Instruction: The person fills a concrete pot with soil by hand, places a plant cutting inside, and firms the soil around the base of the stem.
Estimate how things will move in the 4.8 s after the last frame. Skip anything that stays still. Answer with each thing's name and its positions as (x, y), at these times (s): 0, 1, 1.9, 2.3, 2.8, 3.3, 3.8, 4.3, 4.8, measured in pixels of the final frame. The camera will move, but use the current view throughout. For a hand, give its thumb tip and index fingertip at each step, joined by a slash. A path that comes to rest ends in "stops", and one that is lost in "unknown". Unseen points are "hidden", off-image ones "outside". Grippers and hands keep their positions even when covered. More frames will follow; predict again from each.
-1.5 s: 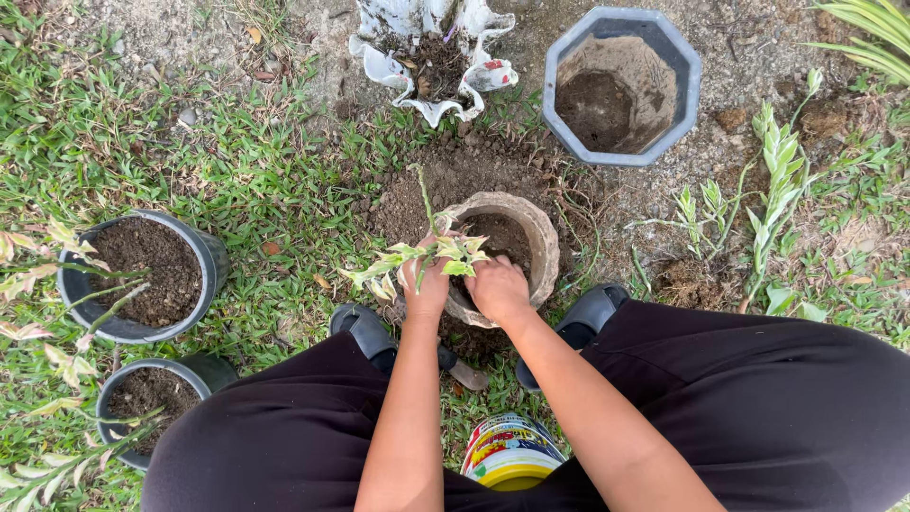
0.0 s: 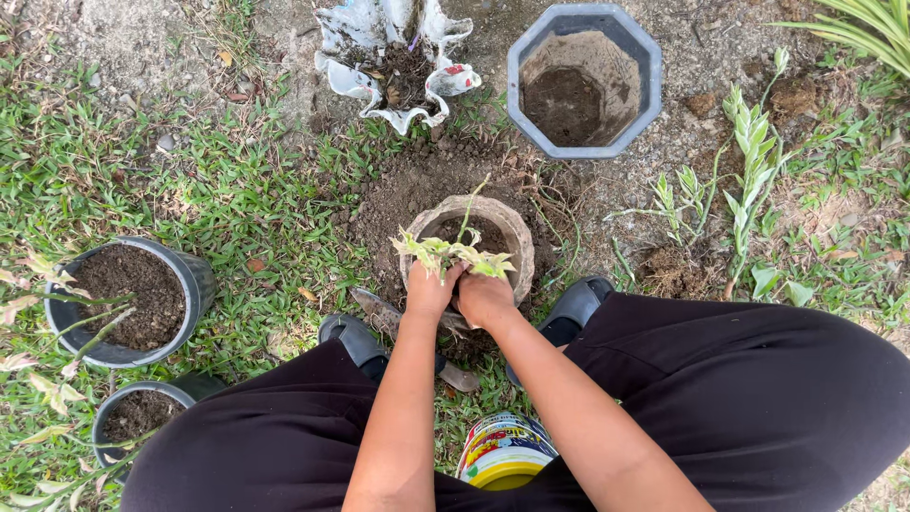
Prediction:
right hand: (457, 298)/(468, 286) (472, 263)/(470, 251) (478, 259)/(469, 252) (479, 313)/(478, 308) (498, 252)/(492, 233) (486, 249)/(474, 235) (471, 303)/(464, 292) (485, 285)/(485, 267) (463, 308)/(460, 301)

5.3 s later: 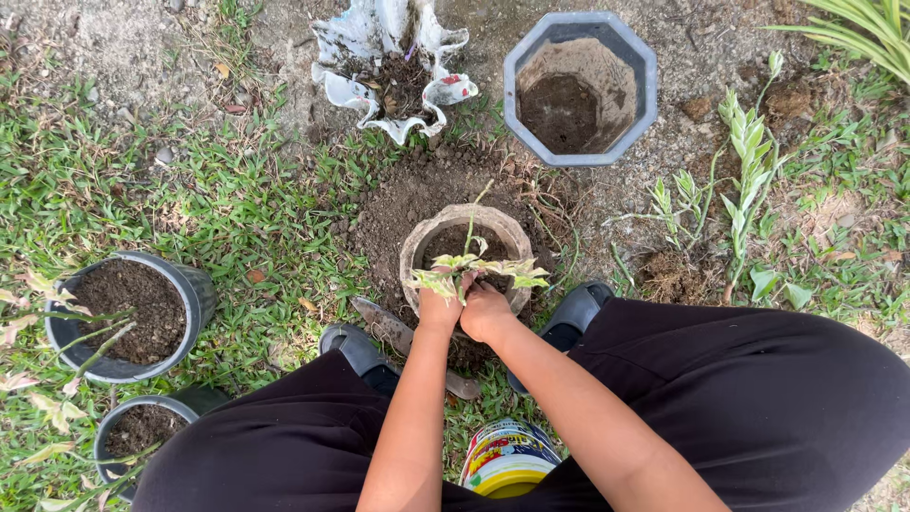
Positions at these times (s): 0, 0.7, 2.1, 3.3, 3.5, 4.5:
variegated plant cutting: (468, 265) (464, 260) (449, 260) (430, 255) (433, 255) (422, 253)
round beige concrete pot: (466, 269) (466, 269) (461, 269) (438, 249) stops
left hand: (473, 275)/(463, 271) (467, 272)/(455, 262) (457, 271)/(445, 265) (439, 263)/(429, 257) stops
right hand: (473, 314)/(467, 288) (465, 316)/(459, 289) (501, 278)/(500, 280) (511, 211)/(499, 191) (491, 220)/(479, 184) (519, 198)/(500, 199)

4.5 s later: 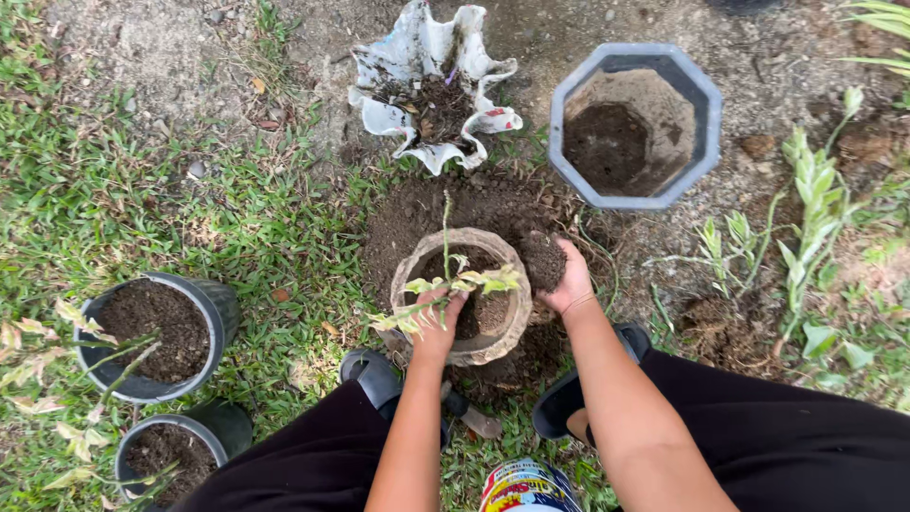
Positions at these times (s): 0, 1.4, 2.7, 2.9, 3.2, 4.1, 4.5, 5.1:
variegated plant cutting: (446, 284) (450, 267) (444, 276) stops
left hand: (463, 296)/(452, 291) (436, 314)/(436, 283) (606, 404)/(577, 389) (467, 331)/(457, 335) (436, 324)/(435, 326) (439, 311)/(435, 291) (435, 315)/(441, 296) (446, 318)/(446, 298)
right hand: (555, 236)/(534, 235) (477, 291)/(472, 289) (488, 318)/(490, 308) (489, 318)/(489, 312) (477, 325)/(472, 324) (492, 300)/(489, 293) (491, 299)/(485, 290) (486, 300)/(496, 291)

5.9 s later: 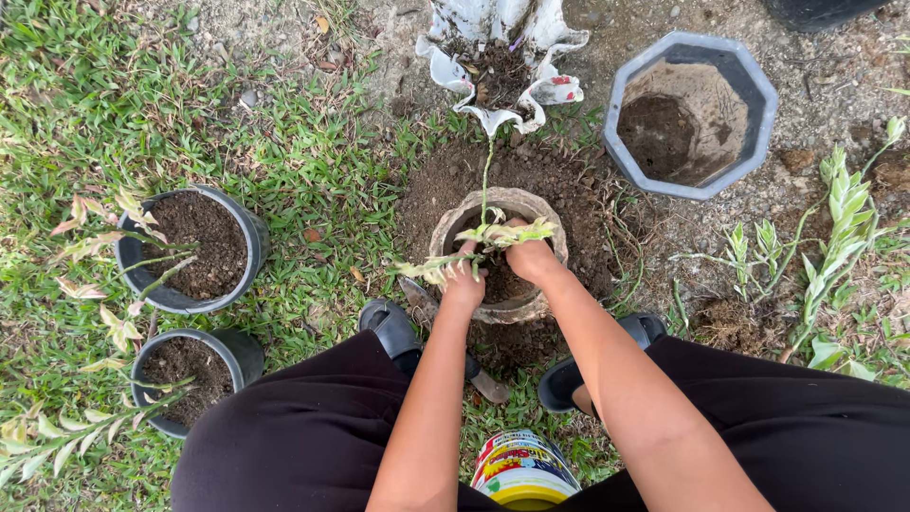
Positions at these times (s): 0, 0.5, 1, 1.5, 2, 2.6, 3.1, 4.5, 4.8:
left hand: (482, 271)/(469, 246) (476, 276)/(477, 251) (480, 278)/(477, 248) (479, 267)/(480, 259) (487, 295)/(486, 269) (476, 277)/(475, 244) (477, 272)/(486, 241) (477, 290)/(477, 264) (470, 290)/(471, 291)
right hand: (514, 244)/(499, 232) (510, 250)/(497, 248) (501, 243)/(498, 241) (524, 256)/(535, 265) (506, 290)/(503, 268) (519, 276)/(514, 244) (506, 297)/(511, 250) (512, 295)/(504, 263) (528, 275)/(519, 273)

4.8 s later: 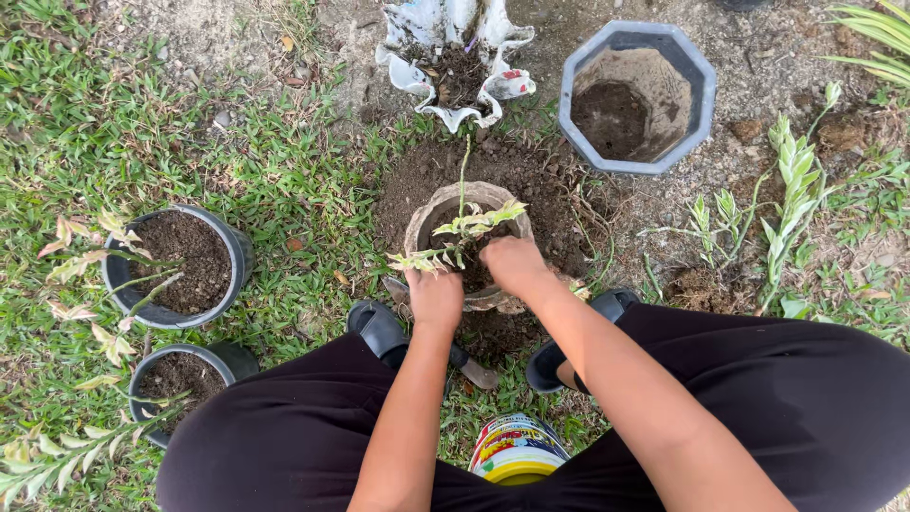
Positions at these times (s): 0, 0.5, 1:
left hand: (449, 285)/(451, 287) (470, 297)/(463, 290) (477, 286)/(470, 285)
right hand: (503, 266)/(495, 265) (486, 269)/(484, 265) (552, 236)/(562, 215)

